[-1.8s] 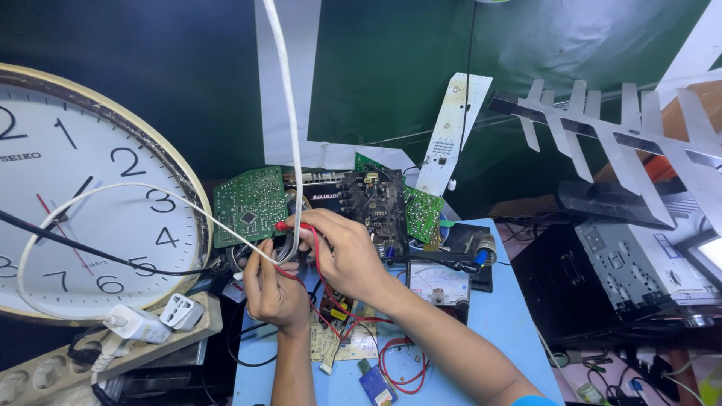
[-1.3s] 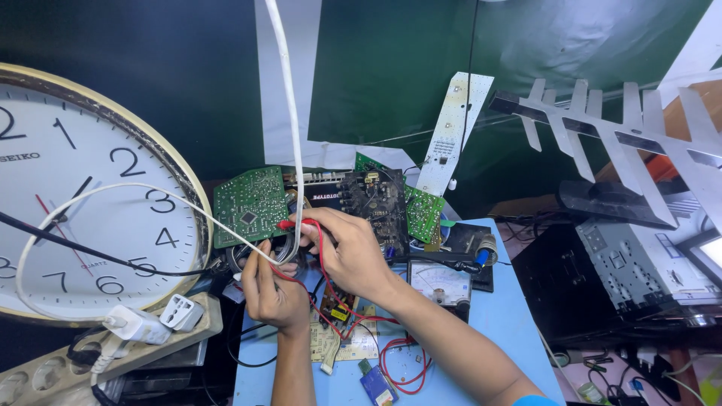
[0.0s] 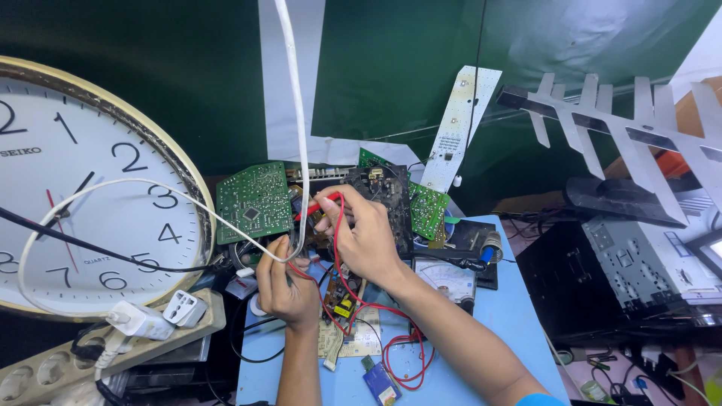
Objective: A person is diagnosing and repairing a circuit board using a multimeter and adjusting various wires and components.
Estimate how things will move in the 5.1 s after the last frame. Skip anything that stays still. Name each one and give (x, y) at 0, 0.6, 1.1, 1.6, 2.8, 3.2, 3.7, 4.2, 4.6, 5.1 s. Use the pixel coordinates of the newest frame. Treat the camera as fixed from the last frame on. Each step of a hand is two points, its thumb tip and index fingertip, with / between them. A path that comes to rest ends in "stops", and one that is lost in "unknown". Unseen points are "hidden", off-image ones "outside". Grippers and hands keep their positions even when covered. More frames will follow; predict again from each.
red multimeter probe: (316, 206) (307, 222) (312, 213) (319, 208) (325, 208) (324, 210) (322, 214) (324, 209) stops
right hand: (325, 200)/(316, 201) (307, 220)/(300, 220) (317, 208)/(308, 212) (326, 199)/(316, 203) (314, 204)/(311, 212) (312, 208)/(311, 216) (307, 214)/(306, 217) (309, 209)/(307, 212) (313, 206)/(308, 208) (311, 204)/(310, 206)

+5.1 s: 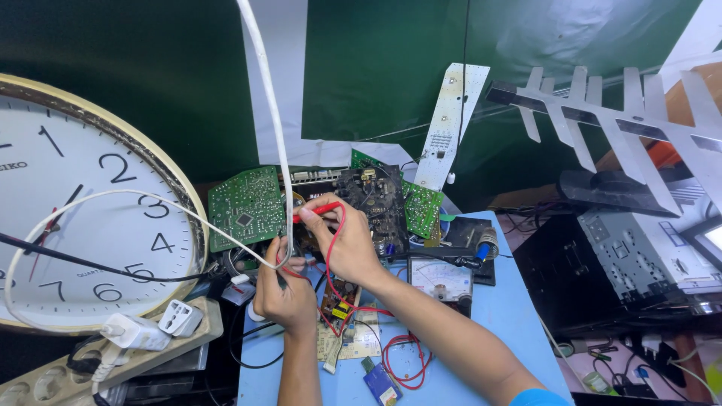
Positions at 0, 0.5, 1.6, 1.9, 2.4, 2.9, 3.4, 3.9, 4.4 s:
red multimeter probe: (317, 211) (314, 213) (314, 213) (309, 218) stops
left hand: (275, 247)/(279, 239) (269, 257)/(278, 240) (268, 258)/(277, 241) (262, 262)/(264, 244) stops
right hand: (302, 209)/(301, 210) (303, 209)/(299, 212) (302, 209)/(297, 217) (297, 216)/(295, 221) stops

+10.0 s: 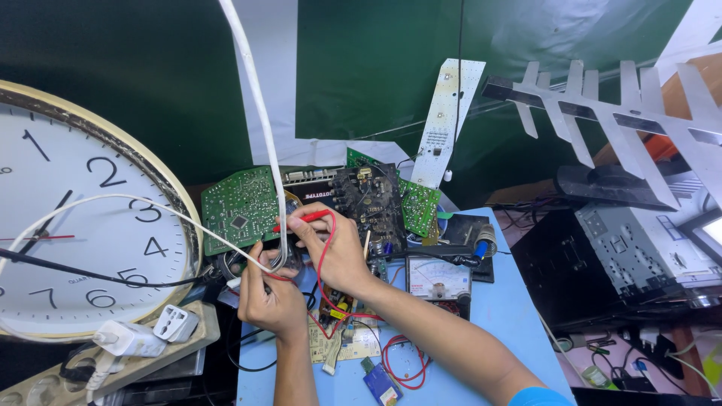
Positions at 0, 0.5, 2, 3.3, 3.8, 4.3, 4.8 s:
red multimeter probe: (302, 220) (302, 221) (289, 263) (315, 217) stops
left hand: (257, 257)/(259, 243) (253, 262)/(257, 243) (261, 253)/(259, 244) (258, 266)/(262, 249) (274, 258)/(284, 245) (270, 259)/(281, 247) (268, 260)/(283, 247)
right hand: (290, 219)/(289, 223) (289, 220)/(286, 223) (271, 256)/(270, 253) (304, 215)/(299, 220) (307, 212)/(302, 217) (303, 213)/(300, 221) (302, 212)/(300, 223)

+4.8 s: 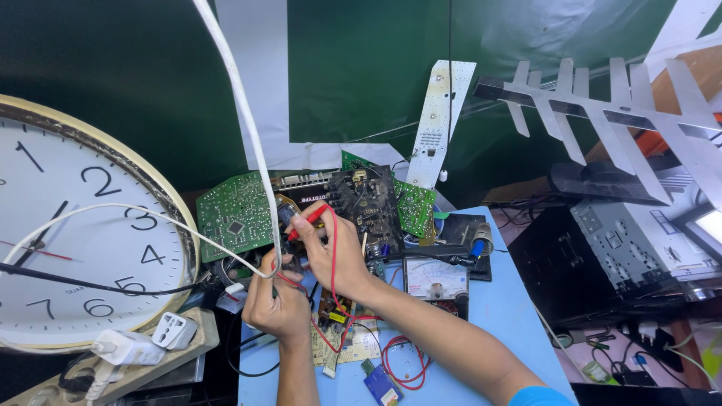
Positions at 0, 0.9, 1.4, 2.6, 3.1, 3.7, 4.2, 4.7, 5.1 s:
red multimeter probe: (308, 220) (309, 220) (309, 222) (292, 231) stops
black multimeter probe: (274, 285) (273, 285) (271, 286) (258, 287) (257, 286) (258, 286) (257, 286) (257, 286) (253, 291)
left hand: (263, 265)/(278, 251) (261, 267)/(277, 252) (260, 266)/(274, 251) (251, 257)/(248, 250) (251, 258)/(250, 249) (250, 258)/(248, 249) (249, 259)/(248, 250) (251, 259)/(248, 249) (245, 261)/(242, 253)
right hand: (295, 216)/(294, 227) (296, 216)/(294, 227) (295, 218)/(293, 228) (280, 232)/(273, 230) stops

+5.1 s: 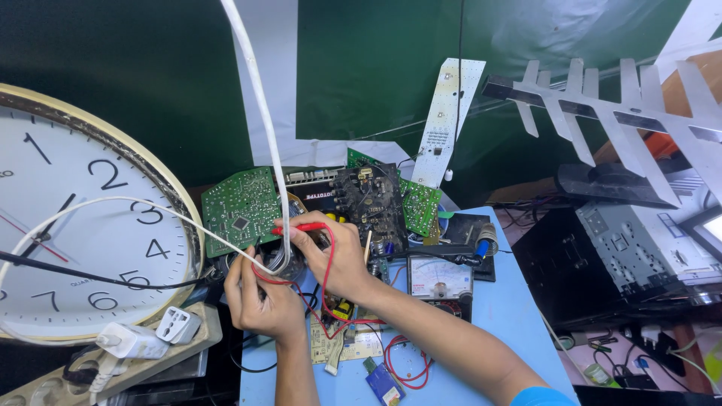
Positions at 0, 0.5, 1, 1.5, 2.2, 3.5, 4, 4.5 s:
red multimeter probe: (299, 228) (294, 233) (296, 231) (295, 233) (295, 234) (293, 258) (258, 261) (219, 244)
black multimeter probe: (259, 286) (260, 285) (260, 285) (260, 285) (260, 285) (296, 250) (274, 229) (270, 205)
left hand: (251, 257)/(249, 249) (253, 255)/(247, 247) (251, 257)/(250, 247) (249, 260)/(250, 248) (246, 263)/(250, 250) (302, 261)/(284, 242) (270, 258)/(261, 248) (234, 237)/(227, 227)
right hand: (289, 227)/(279, 225) (285, 234)/(275, 232) (289, 232)/(275, 230) (286, 234)/(276, 230) (283, 234)/(275, 232) (306, 260)/(285, 247) (285, 228)/(271, 213) (258, 210)/(264, 202)

